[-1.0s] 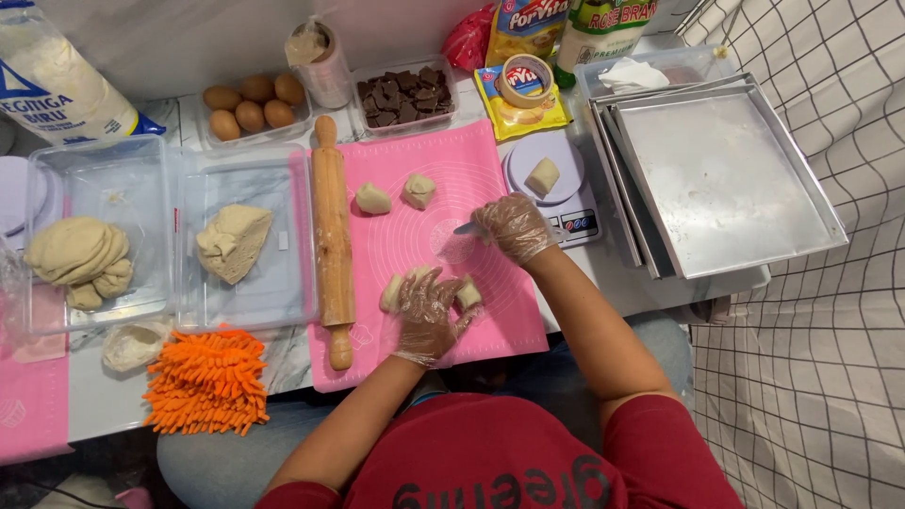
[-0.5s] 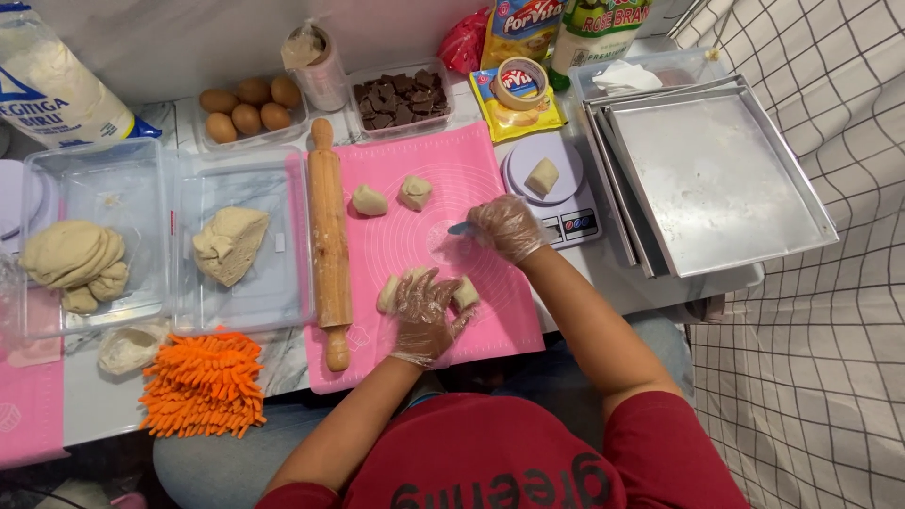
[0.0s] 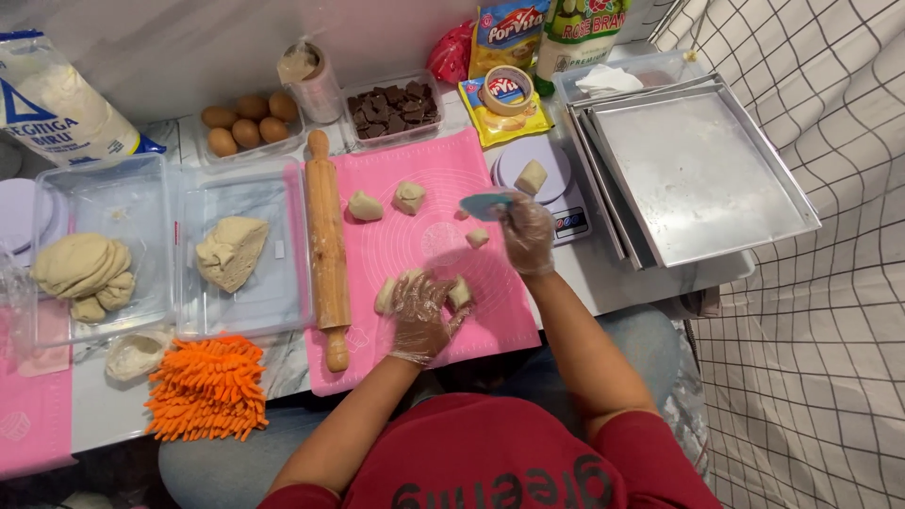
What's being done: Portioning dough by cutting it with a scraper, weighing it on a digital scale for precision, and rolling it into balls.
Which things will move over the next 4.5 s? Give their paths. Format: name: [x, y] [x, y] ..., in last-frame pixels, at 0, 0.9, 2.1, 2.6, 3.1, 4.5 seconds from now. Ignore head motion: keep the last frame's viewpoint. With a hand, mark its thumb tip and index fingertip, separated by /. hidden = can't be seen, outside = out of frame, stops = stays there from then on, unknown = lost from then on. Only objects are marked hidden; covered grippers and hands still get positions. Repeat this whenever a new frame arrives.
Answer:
blue plastic dough scraper: [486, 206] [523, 288] stops
right hand: [484, 209]/[481, 203] [468, 225]/[458, 207] [539, 194]/[550, 181] [593, 253]/[587, 256] [580, 249]/[571, 261] [511, 186]/[523, 162]

